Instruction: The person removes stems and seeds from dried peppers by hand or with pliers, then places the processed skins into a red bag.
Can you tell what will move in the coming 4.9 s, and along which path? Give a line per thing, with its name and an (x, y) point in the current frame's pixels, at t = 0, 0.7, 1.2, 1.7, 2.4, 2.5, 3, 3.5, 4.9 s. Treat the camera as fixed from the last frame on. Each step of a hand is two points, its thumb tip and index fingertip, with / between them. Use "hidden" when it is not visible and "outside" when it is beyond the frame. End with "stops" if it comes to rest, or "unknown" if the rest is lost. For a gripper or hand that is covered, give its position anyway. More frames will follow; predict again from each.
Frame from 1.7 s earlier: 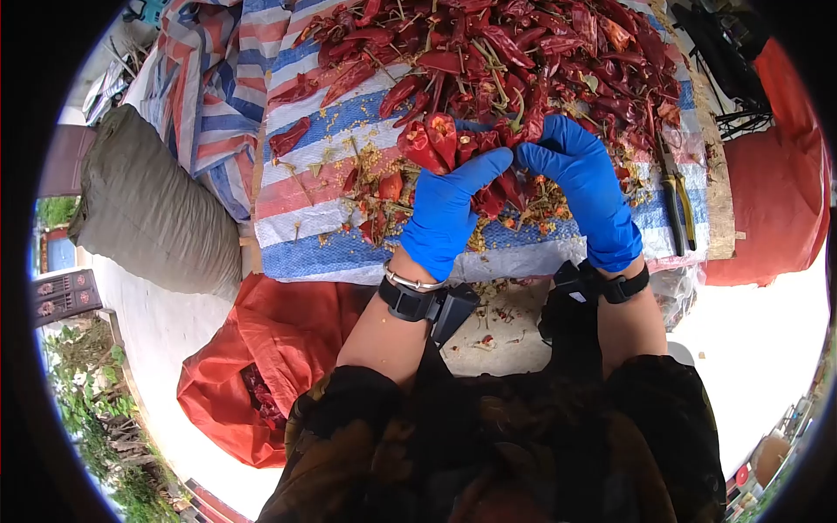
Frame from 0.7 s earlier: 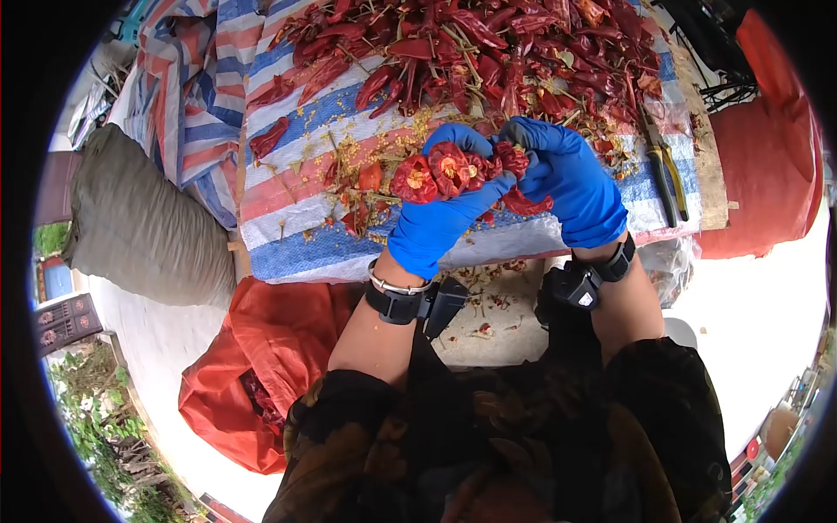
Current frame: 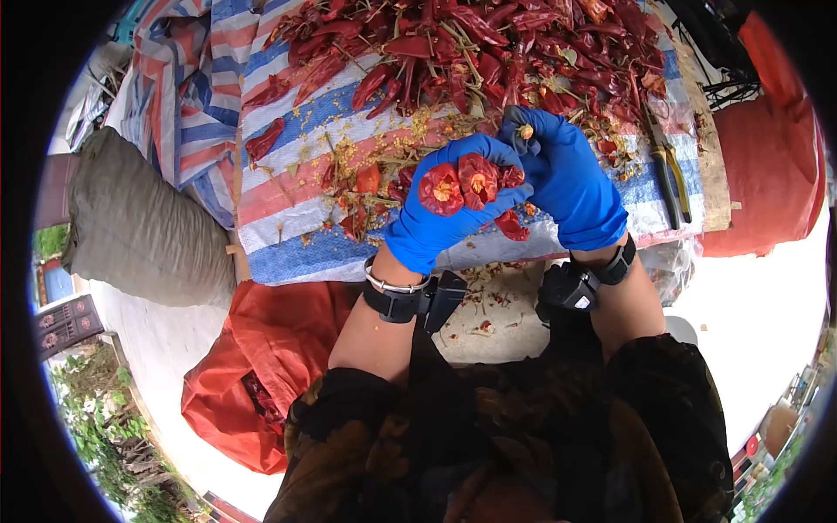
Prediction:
bunch of dried red peppers: (464, 184) (394, 137) (413, 137) (415, 146) (458, 155) (462, 158) (434, 157) (452, 163) (399, 132)
left hand: (526, 192)/(513, 163) (418, 121)/(413, 100) (448, 129)/(435, 102) (415, 122)/(436, 102) (511, 166)/(483, 130) (515, 170)/(492, 135) (487, 174)/(471, 140) (511, 182)/(491, 141) (443, 139)/(433, 103)
right hand: (530, 116)/(520, 130) (520, 98)/(511, 76) (547, 88)/(541, 87) (501, 131)/(480, 91) (518, 113)/(520, 99) (513, 122)/(515, 108) (527, 113)/(508, 114) (519, 116)/(512, 122) (523, 77)/(512, 56)

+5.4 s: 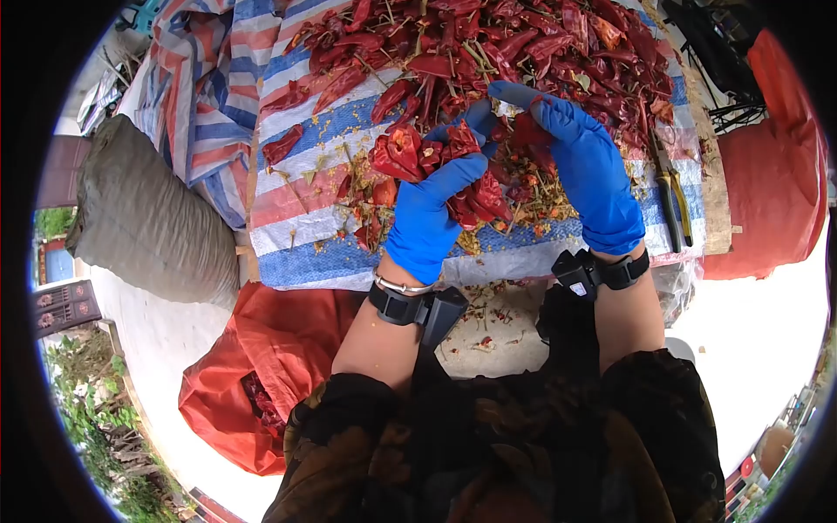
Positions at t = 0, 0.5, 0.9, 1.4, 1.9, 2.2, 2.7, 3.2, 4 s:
bunch of dried red peppers: (438, 165) (396, 163) (384, 158) (398, 175) (433, 181) (419, 175) (437, 184) (429, 196) (392, 160)
left hand: (468, 157)/(462, 130) (416, 150)/(420, 133) (421, 161)/(414, 130) (414, 160)/(418, 131) (487, 194)/(470, 145) (469, 181)/(446, 143) (493, 188)/(474, 156) (490, 187)/(460, 158) (373, 143)/(389, 121)
right hand: (543, 117)/(517, 93) (509, 106)/(504, 62) (472, 83)/(454, 44) (520, 134)/(517, 96) (508, 151)/(499, 103) (510, 159)/(498, 136) (497, 157)/(495, 165) (513, 154)/(505, 163) (497, 151)/(493, 125)

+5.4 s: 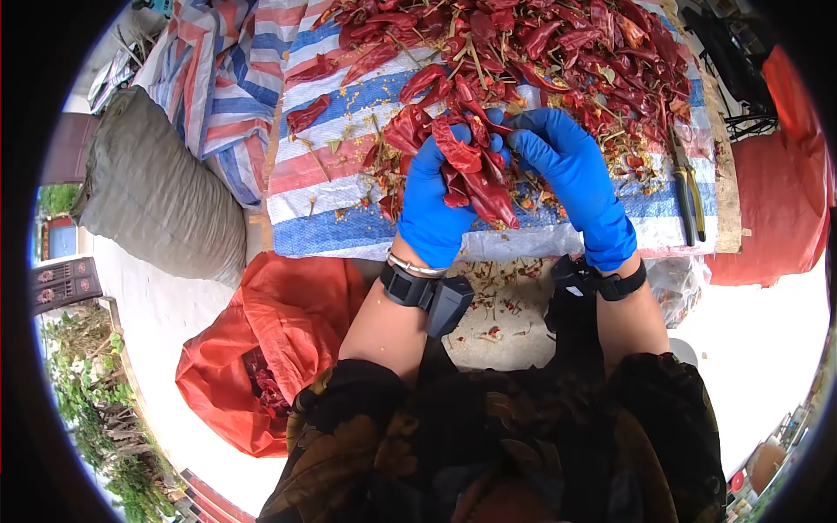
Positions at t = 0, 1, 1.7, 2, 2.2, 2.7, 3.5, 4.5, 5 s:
bunch of dried red peppers: (458, 157) (464, 162) (434, 147) (432, 136) (434, 126) (449, 120) (481, 140) (484, 168) (462, 156)
left hand: (449, 132)/(473, 120) (431, 136)/(473, 120) (396, 124)/(423, 104) (389, 118)/(418, 93) (396, 107)/(426, 82) (414, 98)/(450, 75) (486, 138)/(501, 123) (475, 133)/(514, 125) (435, 122)/(482, 112)
right hand: (517, 137)/(511, 129) (552, 139)/(541, 160) (578, 123)/(556, 129) (605, 107)/(612, 86) (619, 97)/(630, 79) (544, 112)/(535, 82) (576, 108)/(564, 71) (551, 131)/(537, 116) (645, 119)/(651, 98)

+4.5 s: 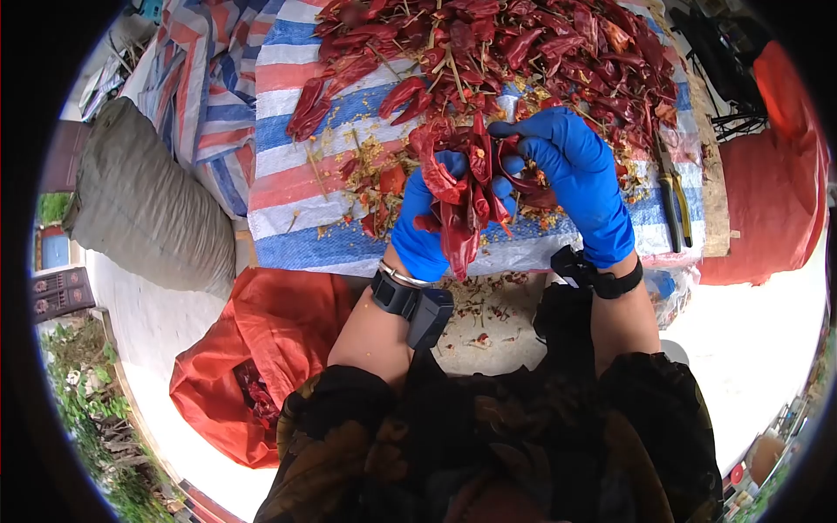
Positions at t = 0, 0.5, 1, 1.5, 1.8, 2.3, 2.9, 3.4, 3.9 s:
bunch of dried red peppers: (460, 186) (439, 174) (424, 189) (417, 204) (407, 217) (380, 214) (384, 199) (402, 190) (391, 182)
pliers with yellow and black handles: (670, 187) (670, 187) (673, 185) (651, 186) (598, 229) (528, 238) (526, 211) (532, 208) (534, 209)
left hand: (451, 151)/(490, 140) (411, 140)/(458, 128) (398, 159)/(441, 140) (389, 168)/(429, 151) (376, 182)/(420, 154) (354, 189)/(393, 175) (364, 190)/(411, 147) (347, 183)/(430, 137) (362, 151)/(408, 133)
right hand: (528, 146)/(513, 131) (627, 129)/(633, 106) (682, 193)/(684, 184) (642, 201)/(636, 195) (611, 246)/(550, 214) (533, 293)/(508, 276) (539, 263)/(522, 228) (528, 246)/(530, 234) (529, 235)/(539, 240)

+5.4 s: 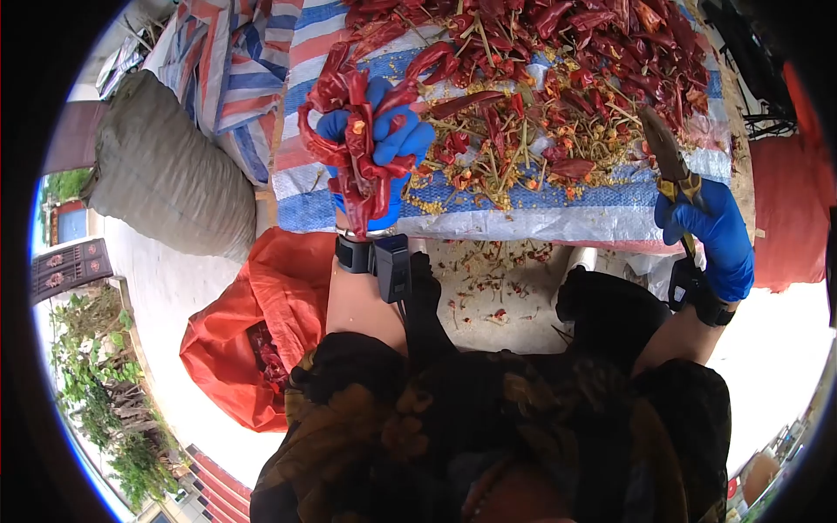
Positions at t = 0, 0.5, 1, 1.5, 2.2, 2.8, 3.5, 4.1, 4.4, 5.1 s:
bunch of dried red peppers: (356, 148) (420, 141) (427, 141) (432, 148) (425, 136) (448, 140) (345, 128) (403, 144) (402, 183) (238, 429)
pliers with yellow and black handles: (679, 187) (570, 206) (573, 201) (569, 204) (587, 187) (561, 179) (561, 214) (710, 170) (715, 182) hidden
left hand: (339, 111)/(361, 93) (408, 115)/(441, 105) (415, 129)/(471, 105) (421, 121)/(474, 110) (413, 119)/(460, 90) (450, 117)/(481, 86) (330, 93)/(349, 90) (403, 103)/(413, 104) (398, 142)/(416, 140) (243, 429)/(230, 411)
right hand: (670, 212)/(664, 208) (588, 256)/(558, 245) (580, 239)/(564, 225) (580, 243)/(573, 234) (583, 213)/(586, 225) (556, 201)/(556, 212) (574, 227)/(572, 262) (698, 185)/(709, 189) (706, 192)/(713, 200) (646, 296)/(647, 272)

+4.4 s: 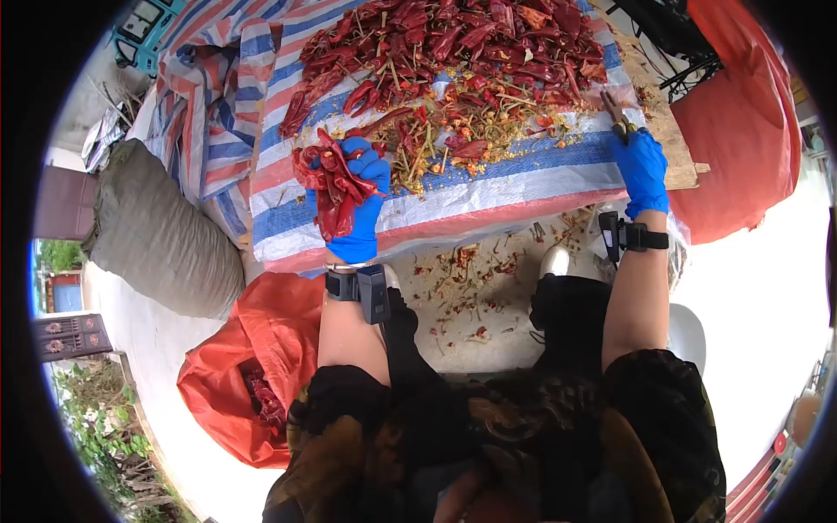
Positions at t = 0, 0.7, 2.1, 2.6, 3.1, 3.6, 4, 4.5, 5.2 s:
bunch of dried red peppers: (332, 180) (220, 424) hidden hidden hidden hidden hidden hidden hidden
open red woven bag: (256, 367) (256, 367) (256, 367) (264, 399) (256, 440) (267, 434) (275, 388) (283, 413) (288, 381)
left hand: (325, 152)/(337, 149) (223, 420)/(211, 401) (268, 335)/(250, 328) (295, 364)/(275, 342) (263, 407)/(257, 393) (301, 427)/(259, 385) (308, 388)/(292, 376) (333, 410)/(329, 391) (306, 388)/(277, 370)
right hand: (616, 138)/(629, 144) (560, 224)/(554, 203) (586, 346)/(580, 328) (553, 377)/(543, 359) (574, 382)/(563, 366) (603, 382)/(598, 363) (607, 384)/(599, 370) (600, 379)/(590, 366) (591, 392)/(582, 378)

